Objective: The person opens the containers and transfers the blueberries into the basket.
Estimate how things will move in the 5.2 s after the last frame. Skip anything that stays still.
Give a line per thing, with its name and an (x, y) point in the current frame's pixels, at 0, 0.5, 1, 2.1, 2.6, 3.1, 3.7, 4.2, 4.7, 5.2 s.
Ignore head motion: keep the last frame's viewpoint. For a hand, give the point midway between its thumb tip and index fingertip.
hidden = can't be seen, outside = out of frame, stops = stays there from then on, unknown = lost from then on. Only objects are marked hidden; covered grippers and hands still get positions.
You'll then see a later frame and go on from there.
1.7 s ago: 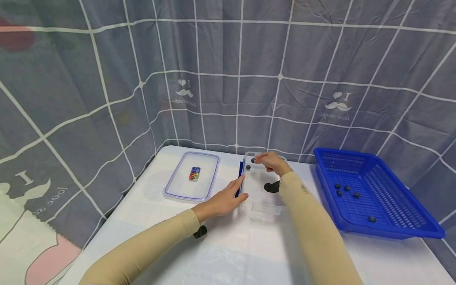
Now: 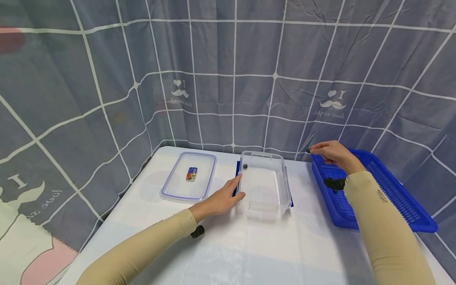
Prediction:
dark blueberry: (309, 150) (328, 159) (337, 172) hidden hidden hidden (346, 191) stops
right hand: (309, 150) (327, 160) (338, 174) (327, 166) (309, 152) (285, 149) (260, 154) (249, 159) (245, 163) (245, 167)

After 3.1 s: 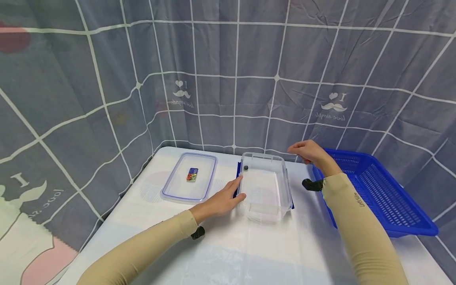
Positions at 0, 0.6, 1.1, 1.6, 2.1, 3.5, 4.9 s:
dark blueberry: (246, 168) (246, 168) (246, 168) (246, 168) (246, 168) (245, 170) (263, 154)
right hand: (286, 151) (261, 156) (250, 161) (246, 164) (245, 168) (244, 171) (262, 155)

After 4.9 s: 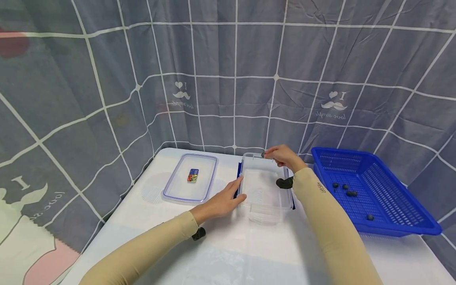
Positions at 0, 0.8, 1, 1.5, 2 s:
dark blueberry: (263, 154) (299, 146) (310, 148) (325, 159) (336, 174)
right hand: (262, 155) (298, 147) (309, 148) (324, 161) (334, 176)

